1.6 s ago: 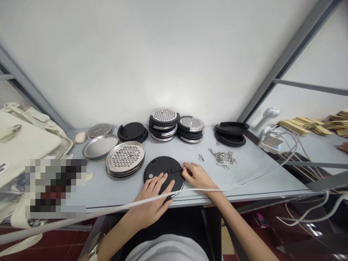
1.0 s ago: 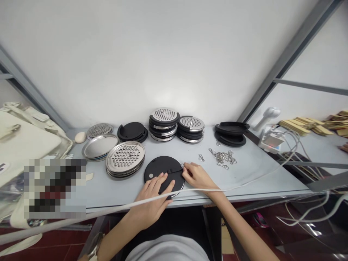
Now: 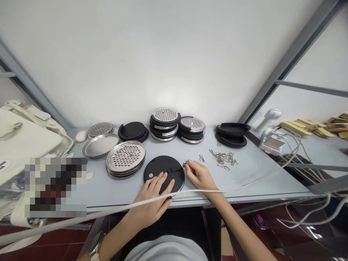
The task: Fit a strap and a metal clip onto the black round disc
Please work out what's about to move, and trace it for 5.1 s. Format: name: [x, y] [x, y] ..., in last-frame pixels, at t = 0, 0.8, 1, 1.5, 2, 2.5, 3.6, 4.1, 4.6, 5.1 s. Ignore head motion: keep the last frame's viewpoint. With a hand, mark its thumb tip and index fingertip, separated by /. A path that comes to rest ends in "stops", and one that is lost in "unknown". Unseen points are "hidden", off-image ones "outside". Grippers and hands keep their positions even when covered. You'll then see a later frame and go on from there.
right hand: [187, 167]/[187, 173] [184, 165]/[185, 173] [184, 165]/[184, 173] [183, 166]/[184, 174] [184, 167]/[187, 175] [188, 165]/[187, 167] [185, 166]/[179, 165] stops

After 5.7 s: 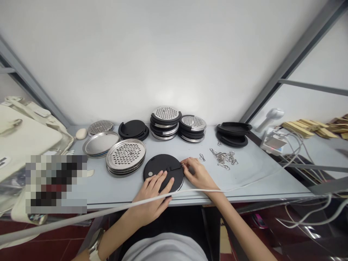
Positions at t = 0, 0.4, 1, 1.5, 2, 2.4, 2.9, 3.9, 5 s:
right hand: [184, 166]/[180, 166] [186, 163]/[181, 164] [186, 163]/[187, 165] [190, 165]/[193, 169] [190, 166]/[192, 167] [189, 162]/[189, 162] [189, 164]/[184, 161] [187, 163]/[189, 165] [184, 164]/[182, 164]

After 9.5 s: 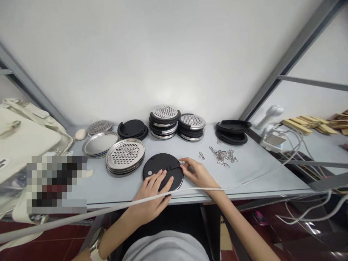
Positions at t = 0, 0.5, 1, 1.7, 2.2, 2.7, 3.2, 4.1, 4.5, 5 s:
right hand: [182, 166]/[179, 162] [182, 166]/[179, 163] [182, 167]/[180, 163] [185, 163]/[180, 157] [185, 163]/[182, 164] [184, 164]/[184, 168] [183, 164]/[185, 170] [181, 163]/[184, 171] [182, 165]/[186, 172] [182, 166]/[187, 173]

